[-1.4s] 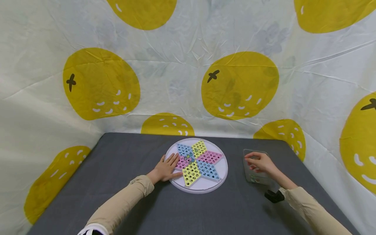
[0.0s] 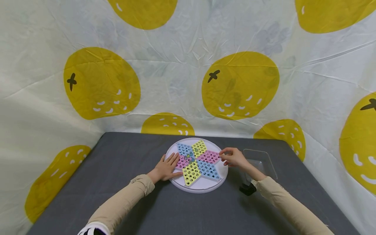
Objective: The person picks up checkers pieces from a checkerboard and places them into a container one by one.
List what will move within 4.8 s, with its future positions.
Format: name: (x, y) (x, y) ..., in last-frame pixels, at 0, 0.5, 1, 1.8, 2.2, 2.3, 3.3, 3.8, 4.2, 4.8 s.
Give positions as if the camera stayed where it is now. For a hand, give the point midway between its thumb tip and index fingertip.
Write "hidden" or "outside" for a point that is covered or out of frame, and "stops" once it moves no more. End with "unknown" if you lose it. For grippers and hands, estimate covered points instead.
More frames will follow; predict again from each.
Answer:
right hand: (224, 156) (214, 155) (207, 154) (201, 148) (201, 149) (201, 149) (200, 151) (200, 151) (203, 152) (206, 154)

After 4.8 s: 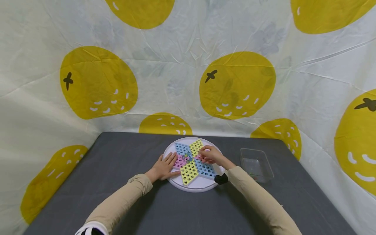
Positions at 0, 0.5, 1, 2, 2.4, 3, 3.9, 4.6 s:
clear glass marble: (199, 153) (204, 153) (213, 153) (241, 156) (248, 157) (257, 159) (260, 159) hidden
right hand: (203, 153) (209, 154) (217, 156) (245, 157) (253, 158) (262, 158) (265, 159) (262, 158)

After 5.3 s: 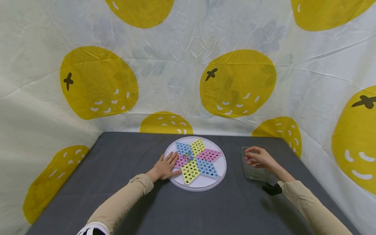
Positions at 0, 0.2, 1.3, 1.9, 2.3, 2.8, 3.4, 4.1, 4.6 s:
right hand: (250, 153) (246, 153) (223, 154) (212, 156) (204, 157) (196, 158) stops

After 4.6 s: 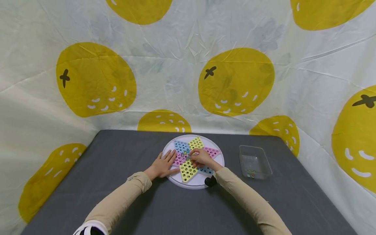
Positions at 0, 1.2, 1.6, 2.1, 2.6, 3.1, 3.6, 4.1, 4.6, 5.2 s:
blue glass marble: (190, 155) (192, 155) (195, 156) (199, 156) (208, 156) (217, 156) (226, 157) (238, 157) (248, 155) (254, 155)
right hand: (192, 158) (195, 158) (198, 158) (202, 159) (211, 158) (221, 158) (231, 158) (243, 157) (253, 155) (258, 155)

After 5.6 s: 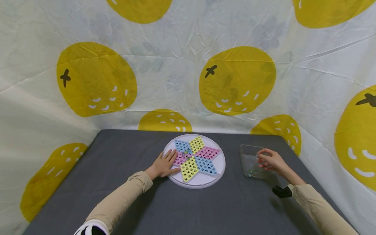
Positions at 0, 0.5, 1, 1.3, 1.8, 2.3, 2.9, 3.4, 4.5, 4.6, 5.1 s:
blue glass marble: (257, 155) (259, 156) (253, 168) stops
right hand: (262, 155) (263, 156) (263, 156) (261, 156) (255, 156) (250, 156) (238, 156) (227, 156) (208, 161) (207, 161) (200, 161)

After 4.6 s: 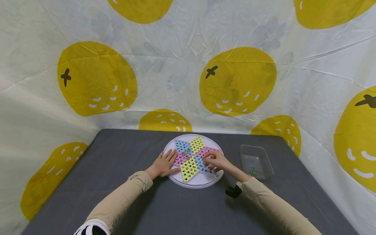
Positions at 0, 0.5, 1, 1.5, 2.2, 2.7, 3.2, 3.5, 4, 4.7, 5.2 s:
green glass marble: (187, 154) (187, 154) (187, 154) (187, 154) (187, 155) (187, 156) (189, 157) (191, 157) (195, 157) (206, 157) (217, 157)
right hand: (207, 161) (200, 161) (194, 160) (190, 158) (190, 159) (190, 159) (192, 159) (194, 159) (198, 160) (210, 160) (221, 160)

